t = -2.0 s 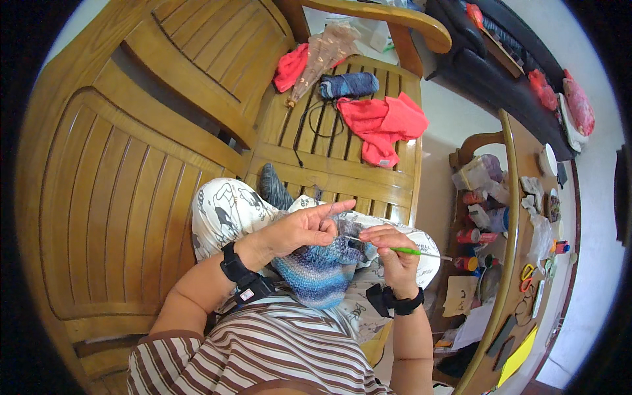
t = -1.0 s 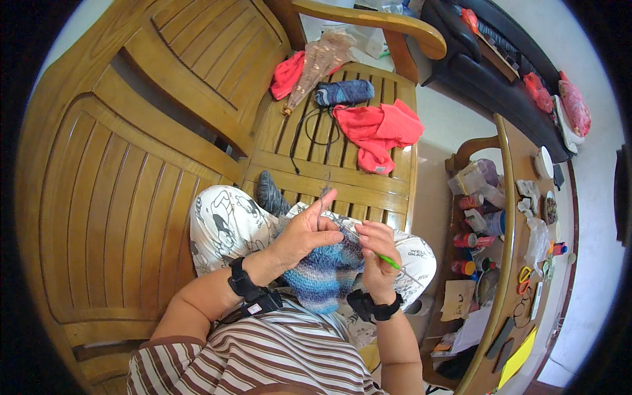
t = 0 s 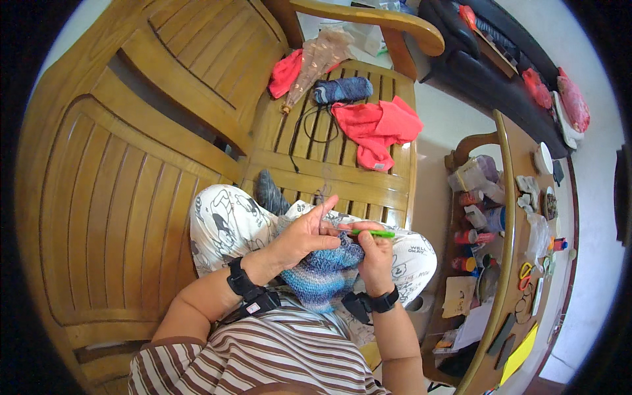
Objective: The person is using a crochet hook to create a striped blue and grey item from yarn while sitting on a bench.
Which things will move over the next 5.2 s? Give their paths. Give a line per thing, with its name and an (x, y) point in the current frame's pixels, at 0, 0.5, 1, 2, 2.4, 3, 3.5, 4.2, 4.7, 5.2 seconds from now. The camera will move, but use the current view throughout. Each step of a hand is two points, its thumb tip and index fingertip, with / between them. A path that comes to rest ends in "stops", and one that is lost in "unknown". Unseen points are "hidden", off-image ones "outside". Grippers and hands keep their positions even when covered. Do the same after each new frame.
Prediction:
green-handled crochet hook: (373, 233) (366, 221) (360, 229) (375, 233) (386, 220) (396, 233) (391, 230) (393, 224) (381, 274) (359, 279)
left hand: (338, 243)/(333, 200) (335, 231)/(332, 192) (328, 225)/(322, 185) (338, 235)/(330, 186) (338, 254)/(342, 199) (335, 249)/(338, 203) (336, 253)/(343, 205) (333, 254)/(347, 211) (333, 244)/(338, 206) (335, 247)/(340, 204)
right hand: (360, 233)/(354, 227) (354, 224)/(346, 218) (330, 245)/(333, 232) (350, 235)/(349, 225) (371, 224)/(363, 221) (367, 239)/(362, 237) (367, 236)/(364, 232) (373, 232)/(366, 230) (348, 258)/(354, 250) (338, 259)/(339, 249)

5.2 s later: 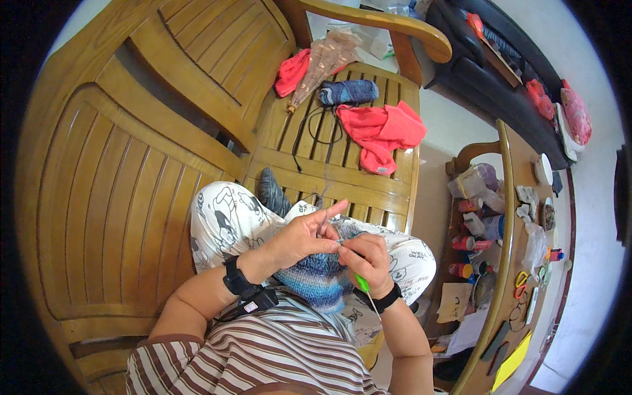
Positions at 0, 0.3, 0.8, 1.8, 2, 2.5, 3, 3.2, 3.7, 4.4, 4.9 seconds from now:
green-handled crochet hook: (360, 281) (360, 282) (385, 234) (379, 236) (384, 236) (384, 234) (383, 231) (386, 230) (391, 235) (378, 263) (397, 237)
left hand: (338, 249)/(344, 206) (334, 244)/(347, 212) (332, 256)/(338, 242) (312, 200)/(305, 207) (285, 187)/(284, 186) (281, 168)/(290, 148) (334, 216)/(359, 207) (338, 230)/(335, 233) (337, 233)/(333, 180) (336, 246)/(342, 206) (336, 258)/(350, 206)
right hand: (340, 261)/(342, 251) (340, 259)/(341, 252) (367, 239)/(359, 239) (361, 238)/(353, 233) (371, 240)/(362, 235) (373, 242)/(363, 239) (370, 235)/(360, 232) (370, 234)/(361, 231) (371, 236)/(365, 230) (348, 252)/(352, 243) (381, 240)/(373, 236)

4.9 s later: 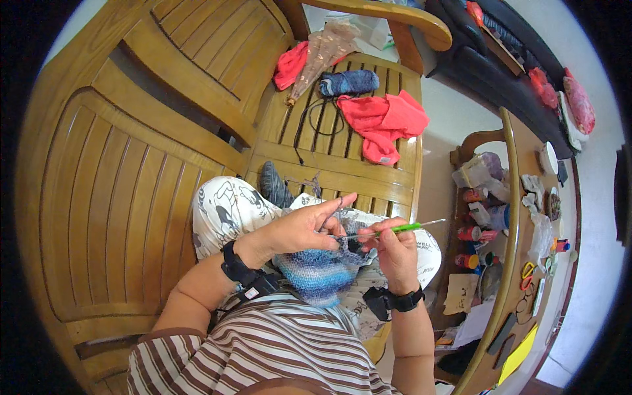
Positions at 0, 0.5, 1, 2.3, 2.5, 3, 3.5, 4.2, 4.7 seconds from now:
green-handled crochet hook: (400, 228) (360, 259) (399, 233) (393, 214) (396, 215) (353, 269) (401, 224) (379, 231) (390, 229)
left hand: (339, 250)/(352, 197) (340, 228)/(335, 184) (333, 235)/(345, 203) (331, 244)/(346, 208) (330, 242)/(345, 207) (331, 237)/(342, 205) (328, 244)/(346, 224) (332, 245)/(326, 235) (316, 190)/(339, 191)
right hand: (384, 231)/(375, 228) (343, 236)/(343, 225) (378, 234)/(373, 228) (374, 220)/(367, 219) (371, 224)/(366, 224) (342, 247)/(340, 235) (378, 229)/(371, 228) (353, 232)/(349, 226) (367, 230)/(363, 224)

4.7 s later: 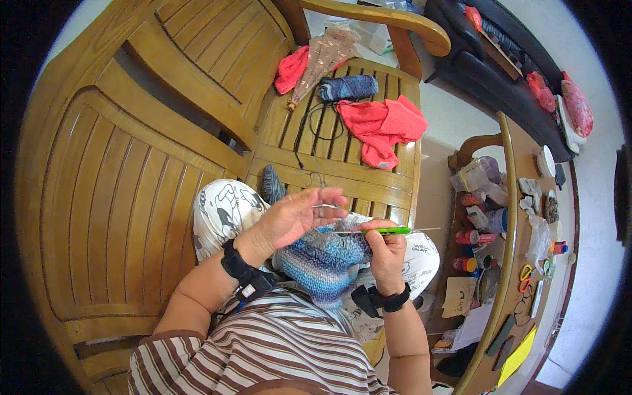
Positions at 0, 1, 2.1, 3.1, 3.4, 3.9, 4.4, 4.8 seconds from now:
green-handled crochet hook: (389, 231) (398, 233) (395, 229) (400, 232) (391, 226) (398, 232) (359, 252) (371, 244)
left hand: (316, 193)/(338, 194) (338, 242)/(352, 208) (341, 238)/(349, 198) (337, 238)/(351, 211) (340, 238)/(351, 205) (331, 237)/(350, 210) (342, 233)/(335, 186) (343, 233)/(335, 189)
right hand: (366, 232)/(362, 226) (384, 232)/(376, 228) (383, 226)/(375, 223) (383, 232)/(375, 228) (384, 223)/(375, 220) (382, 230)/(375, 227) (353, 229)/(352, 221) (350, 231)/(351, 220)

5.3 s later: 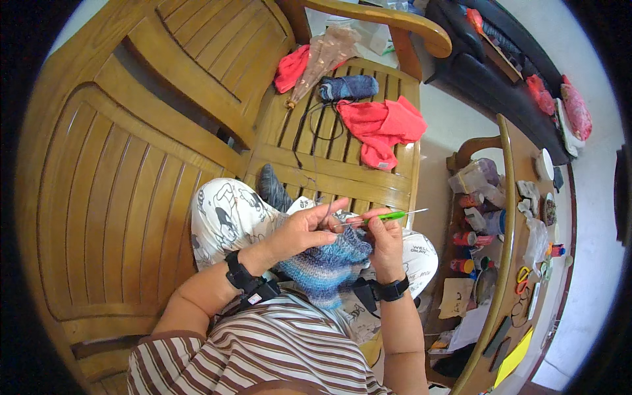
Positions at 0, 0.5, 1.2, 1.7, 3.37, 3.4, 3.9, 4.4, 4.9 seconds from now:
green-handled crochet hook: (388, 216) (382, 207) (367, 224) (367, 233) (381, 214) (382, 215) (368, 262) (356, 271) (385, 225)
left hand: (335, 240)/(343, 199) (335, 244)/(344, 200) (331, 235)/(331, 193) (325, 240)/(339, 204) (323, 240)/(341, 215) (323, 239)/(340, 214) (321, 234)/(333, 206) (325, 235)/(341, 210) (323, 243)/(324, 234)
right hand: (372, 217)/(364, 214) (370, 209)/(361, 210) (343, 234)/(346, 217) (345, 235)/(348, 224) (358, 227)/(355, 224) (357, 228)/(354, 225) (345, 248)/(343, 243) (340, 247)/(339, 240) (363, 231)/(359, 228)

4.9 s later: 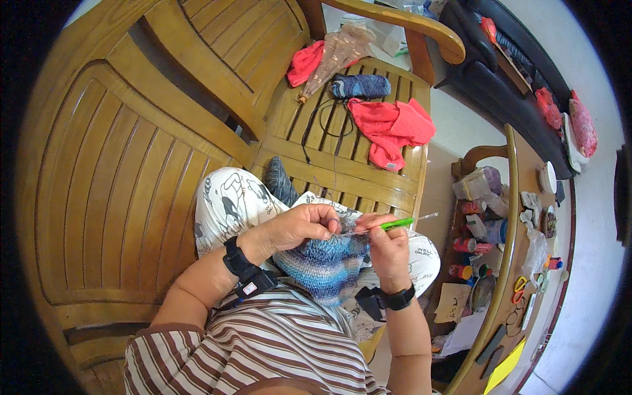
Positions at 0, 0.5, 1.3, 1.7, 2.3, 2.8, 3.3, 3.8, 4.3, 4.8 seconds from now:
green-handled crochet hook: (393, 224) (388, 227) (408, 254) (388, 225) (388, 232) (386, 252) (392, 254) (403, 231) (379, 248) (392, 217)
left hand: (329, 239)/(331, 230) (320, 202)/(318, 216) (247, 110)/(247, 102) (330, 222)/(349, 191) (332, 224)/(351, 201) (342, 237)/(343, 187) (348, 239)/(350, 199) (350, 243)/(363, 204) (343, 226)/(344, 192) (340, 232)/(340, 192)
right hand: (370, 229)/(367, 225) (364, 229)/(361, 224) (392, 272)/(387, 269) (373, 236)/(367, 235) (373, 236)/(366, 230) (365, 243)/(364, 235) (363, 244)/(365, 236) (381, 234)/(376, 230) (357, 229)/(359, 221) (375, 220)/(369, 217)

